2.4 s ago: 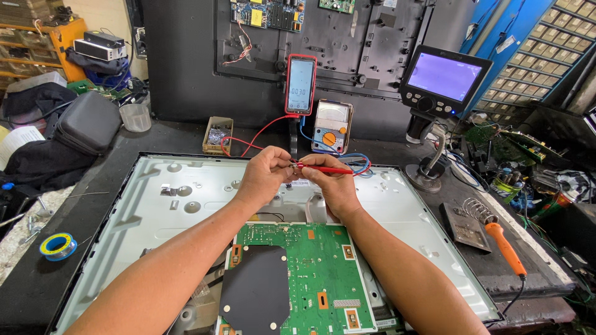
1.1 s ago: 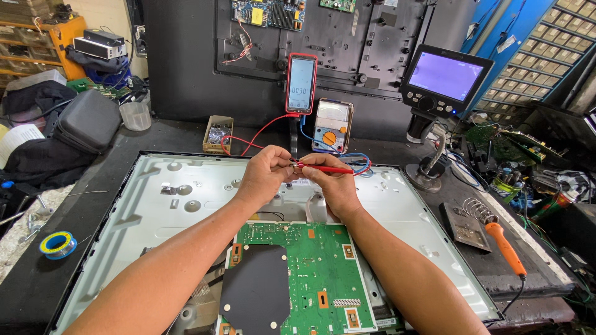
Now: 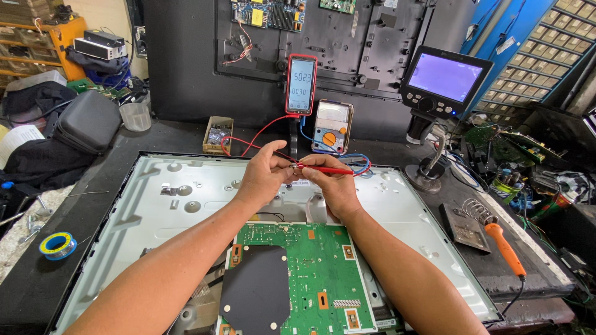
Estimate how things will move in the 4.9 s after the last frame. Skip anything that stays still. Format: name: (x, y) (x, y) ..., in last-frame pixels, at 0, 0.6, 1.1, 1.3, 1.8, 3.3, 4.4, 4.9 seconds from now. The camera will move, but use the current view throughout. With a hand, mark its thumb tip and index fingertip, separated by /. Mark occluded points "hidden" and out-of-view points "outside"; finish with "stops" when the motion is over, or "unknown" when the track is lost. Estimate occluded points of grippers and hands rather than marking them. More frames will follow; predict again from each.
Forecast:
left hand: (291, 172)/(285, 143) (295, 170)/(296, 158) (294, 174)/(289, 163) (294, 176)/(288, 165) stops

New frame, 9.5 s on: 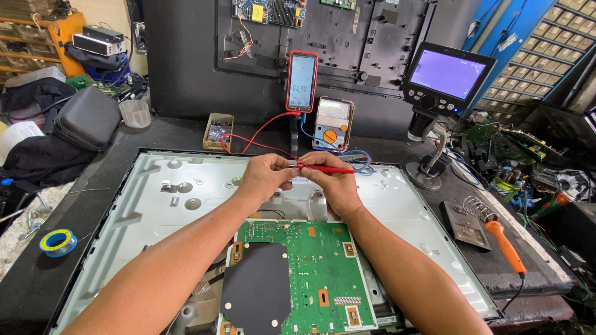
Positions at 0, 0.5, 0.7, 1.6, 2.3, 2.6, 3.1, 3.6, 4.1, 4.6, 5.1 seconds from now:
red and grey multimeter probes: (327, 169) (327, 169) (328, 169) (328, 169) (327, 169) (328, 170) (362, 153) (356, 158) (348, 159) (364, 238) (364, 238)
small black capacitor: (292, 165) (292, 164) (292, 164) (292, 164) (292, 164) (292, 165) (290, 167) (290, 182) (289, 202) (287, 235) outside
left hand: (299, 173)/(293, 168) (298, 174)/(293, 168) (298, 173)/(294, 168) (300, 174)/(295, 169) (299, 174)/(293, 169) (299, 175)/(294, 168) (291, 173)/(288, 169) (285, 184)/(284, 184) (287, 182)/(286, 184) (282, 245)/(290, 243) outside
right hand: (301, 170)/(304, 161) (302, 170)/(304, 161) (302, 170)/(305, 160) (301, 170)/(304, 160) (300, 170)/(304, 161) (302, 171)/(304, 161) (336, 145)/(340, 139) (327, 155)/(330, 166) (323, 171)/(333, 182) (379, 240)/(377, 223) outside

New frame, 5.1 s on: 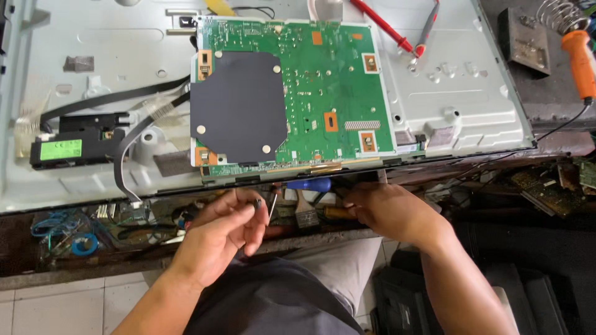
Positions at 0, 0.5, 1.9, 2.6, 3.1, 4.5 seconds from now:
small black capacitor: (256, 205) hidden outside outside outside outside
left hand: (252, 211)/(261, 204) (242, 202)/(258, 195) outside outside outside outside
right hand: (355, 210)/(346, 207) (322, 211)/(317, 209) outside outside outside outside/(341, 6)

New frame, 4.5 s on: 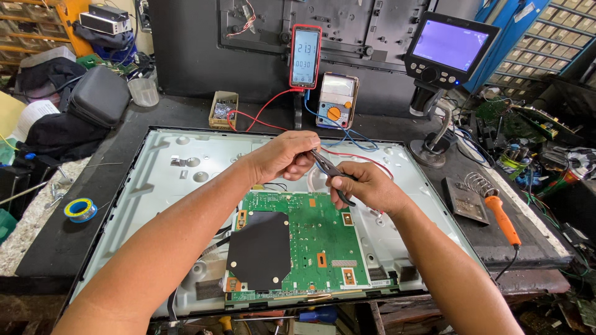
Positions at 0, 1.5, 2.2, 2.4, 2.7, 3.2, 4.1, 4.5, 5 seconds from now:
black needle-nose pliers: (332, 173) (364, 171) (342, 169) (342, 170) (343, 172) (341, 171) (340, 174) stops
small black capacitor: (314, 150) hidden (291, 178) (291, 178) (291, 178) (291, 178) (291, 178) hidden hidden
left hand: (319, 141)/(313, 154) (297, 179)/(285, 176) (304, 161)/(308, 150) (308, 160)/(310, 151) (315, 151)/(312, 144) (315, 150)/(314, 140) (318, 151)/(324, 144) (320, 150)/(319, 140) (322, 154)/(326, 147)
right hand: (330, 181)/(329, 188) (360, 178)/(357, 182) (338, 178)/(338, 182) (340, 179)/(340, 186) (339, 181)/(338, 187) (338, 179)/(336, 188) stops

